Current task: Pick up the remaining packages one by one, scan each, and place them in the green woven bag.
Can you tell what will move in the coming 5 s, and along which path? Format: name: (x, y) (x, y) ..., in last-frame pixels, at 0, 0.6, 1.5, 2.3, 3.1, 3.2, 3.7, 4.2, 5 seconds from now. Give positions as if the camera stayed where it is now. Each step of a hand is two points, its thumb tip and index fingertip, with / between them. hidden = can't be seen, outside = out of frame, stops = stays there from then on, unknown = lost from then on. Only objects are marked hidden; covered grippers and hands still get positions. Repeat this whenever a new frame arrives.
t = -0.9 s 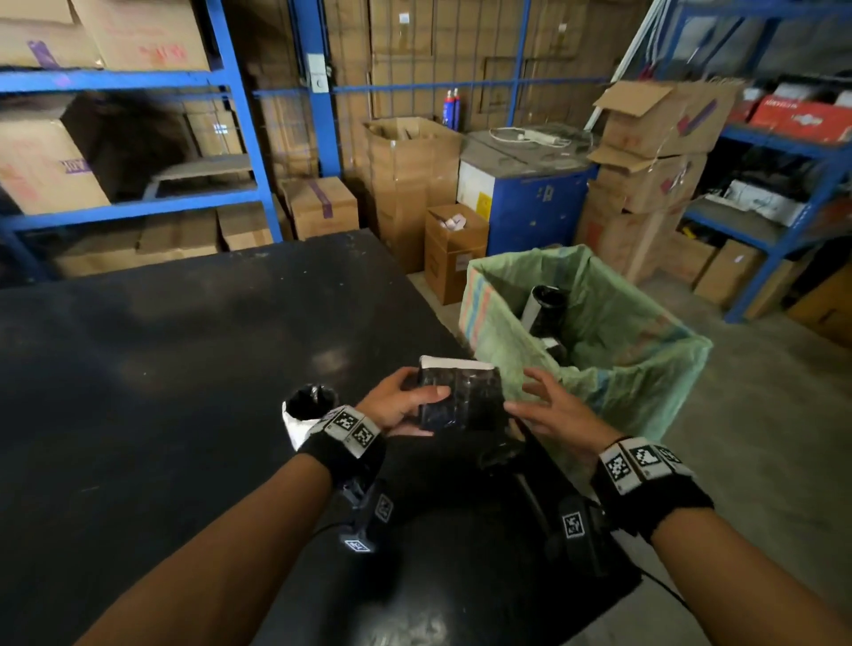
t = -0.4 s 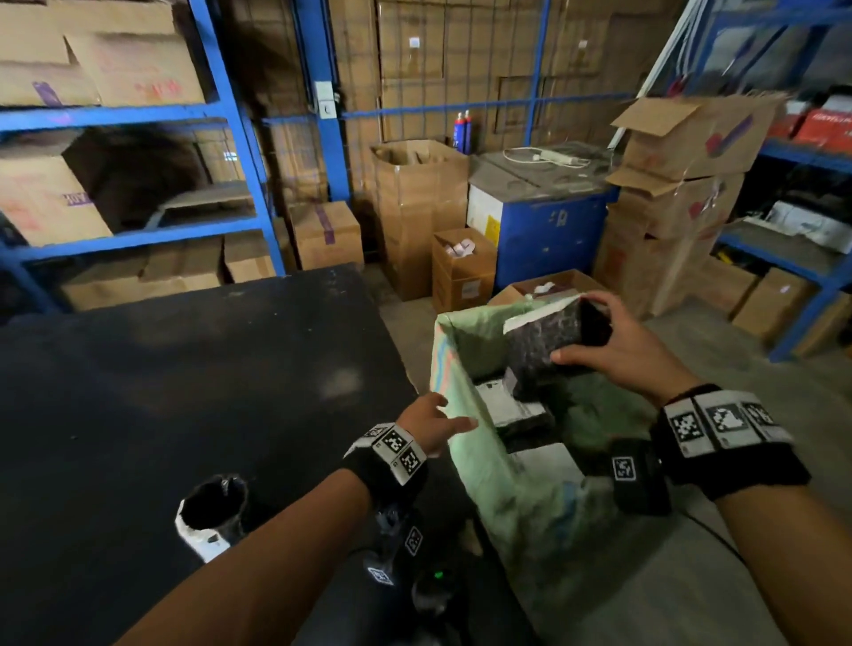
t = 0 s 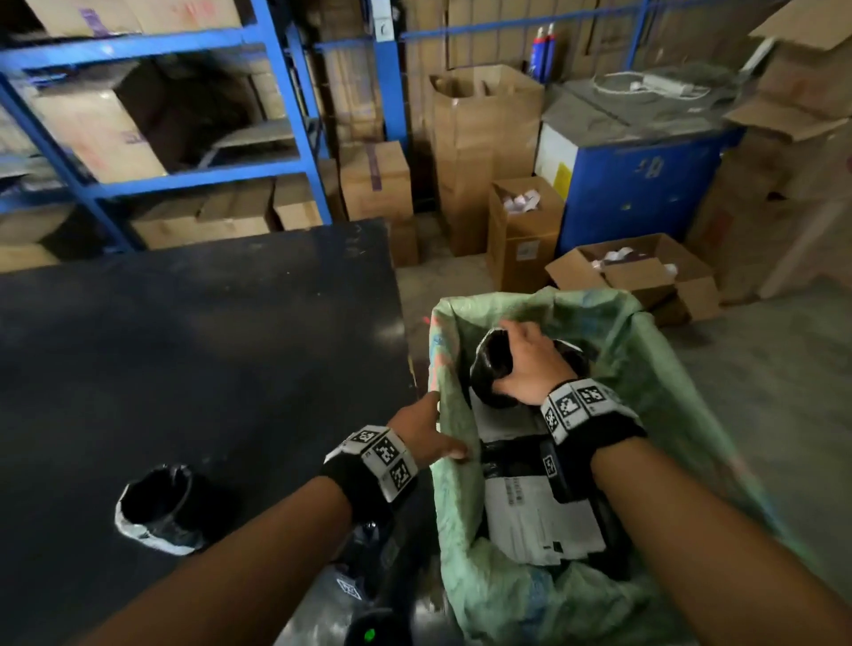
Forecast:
black wrapped cylindrical package with white label: (495, 366) (489, 382) (494, 387) stops
black wrapped cylindrical package with white label: (164, 509) (164, 509) (164, 509) (131, 561) (200, 553) (196, 553) (175, 526) (174, 501) (179, 546)
black handheld barcode scanner: (374, 630) (374, 630) hidden hidden (388, 644) (386, 638) (293, 518) (257, 507) (352, 554)
left hand: (475, 459)/(453, 407) (466, 455)/(446, 411) outside/(128, 619) (76, 640)/(119, 553) (93, 603)/(172, 476) (94, 601)/(169, 483) (86, 568)/(157, 459) (125, 533)/(151, 436) (161, 566)/(170, 478)
right hand: (492, 386)/(502, 324) (489, 398)/(496, 340) (173, 540)/(212, 471) (83, 627)/(109, 604) outside outside (270, 604)/(271, 610) (222, 611)/(235, 585) (325, 623)/(330, 633)

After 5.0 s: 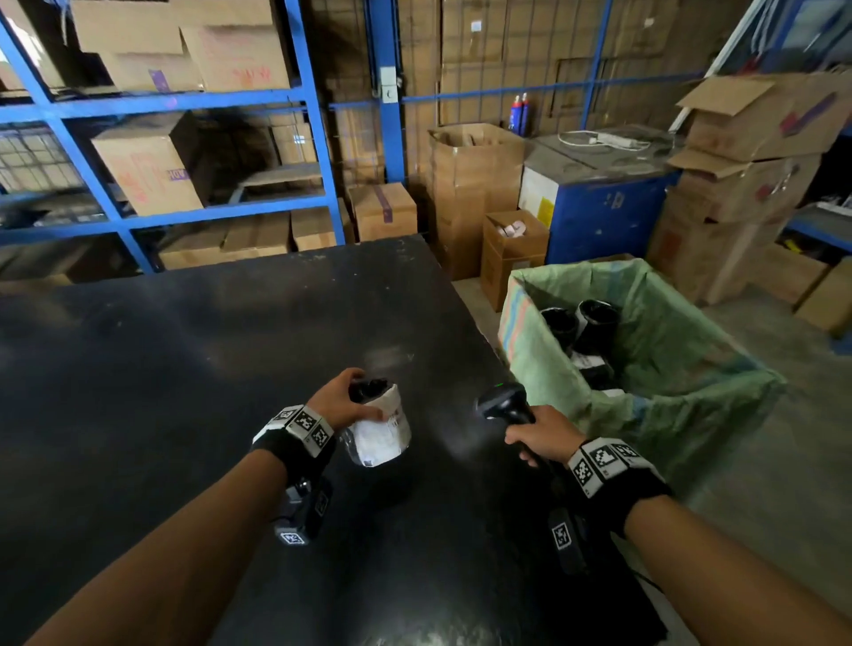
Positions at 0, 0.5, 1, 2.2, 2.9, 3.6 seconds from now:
black wrapped cylindrical package with white label: (377, 422) (377, 476) (482, 370) (585, 354) (594, 352) (594, 352)
black handheld barcode scanner: (509, 406) (545, 489) (537, 485) (537, 485) (537, 485) (546, 487)
left hand: (385, 420)/(364, 378) (384, 468)/(373, 422) (476, 355)/(458, 342) (554, 355)/(528, 339) (517, 360)/(487, 353) (386, 526)/(360, 503)
right hand: (507, 439)/(514, 439) (547, 524)/(549, 520) (519, 405)/(550, 369) (577, 353)/(594, 325) (592, 293)/(599, 281) (542, 516)/(566, 507)

